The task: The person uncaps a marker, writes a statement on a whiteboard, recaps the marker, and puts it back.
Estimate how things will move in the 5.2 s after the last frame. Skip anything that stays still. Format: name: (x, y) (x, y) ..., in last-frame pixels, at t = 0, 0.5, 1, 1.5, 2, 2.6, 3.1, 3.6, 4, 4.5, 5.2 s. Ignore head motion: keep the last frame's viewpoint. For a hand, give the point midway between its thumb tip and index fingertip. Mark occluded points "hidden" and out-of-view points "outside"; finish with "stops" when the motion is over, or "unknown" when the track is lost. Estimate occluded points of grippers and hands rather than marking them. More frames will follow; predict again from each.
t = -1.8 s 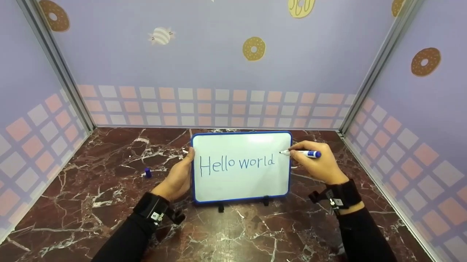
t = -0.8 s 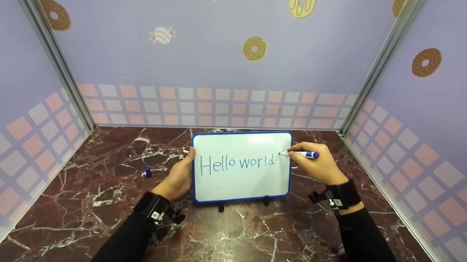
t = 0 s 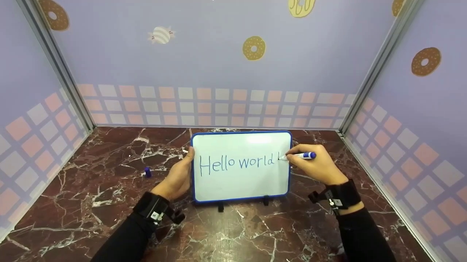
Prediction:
white and blue marker: (298, 156) (297, 157) (297, 158) (297, 160) (297, 159) (296, 160) (297, 159) (295, 156) (290, 156) (281, 158) (266, 165)
left hand: (200, 145) (200, 145) (200, 145) (200, 144) (200, 144) (199, 144) (198, 143) (182, 139) (178, 145) (163, 147) (150, 159)
right hand: (285, 154) (284, 155) (284, 156) (284, 158) (284, 157) (283, 158) (283, 157) (283, 153) (280, 154) (273, 156) (260, 163)

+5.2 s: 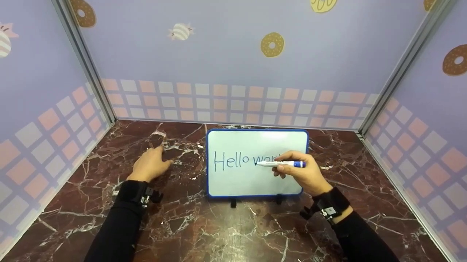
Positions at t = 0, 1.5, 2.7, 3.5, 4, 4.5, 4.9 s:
white and blue marker: (281, 164) (271, 169) (271, 168) (269, 170) (267, 171) stops
blue marker cap: hidden hidden (223, 157) (236, 167) (237, 170) stops
left hand: (167, 152) (166, 159) (222, 153) (235, 164) (239, 167) (242, 168) (243, 167)
right hand: (274, 161) (267, 167) (269, 167) (269, 170) stops

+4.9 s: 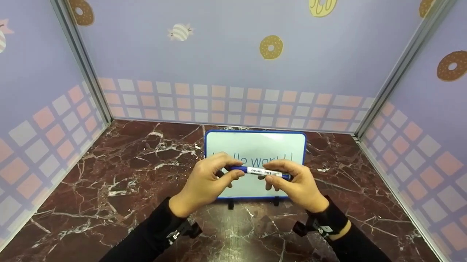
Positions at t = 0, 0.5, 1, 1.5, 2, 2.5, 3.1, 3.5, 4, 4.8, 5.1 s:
white and blue marker: (263, 172) (271, 178) (272, 178) (272, 175) (274, 167) (289, 154) (307, 144) (320, 139) (328, 140) (327, 153) (325, 158)
blue marker cap: (239, 170) (248, 176) (250, 177) (249, 173) (253, 163) (271, 147) (289, 136) (304, 129) (312, 132) (314, 149) (313, 154)
left hand: (241, 168) (247, 175) (250, 175) (248, 170) (241, 162) (225, 150) (207, 137) (196, 132) (187, 133) (182, 139) (181, 147)
right hand: (263, 171) (268, 177) (268, 176) (264, 172) (272, 164) (287, 153) (305, 143) (318, 138) (324, 139) (325, 152) (323, 157)

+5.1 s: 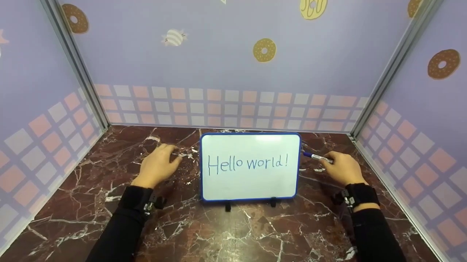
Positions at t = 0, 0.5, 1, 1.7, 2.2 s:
white and blue marker: (320, 158) (319, 163) (320, 166) stops
blue marker cap: (307, 154) (308, 161) (310, 161) stops
left hand: (177, 150) (174, 155) (170, 158) (167, 161) unknown
right hand: (319, 157) (319, 161) (321, 166) (323, 172) unknown

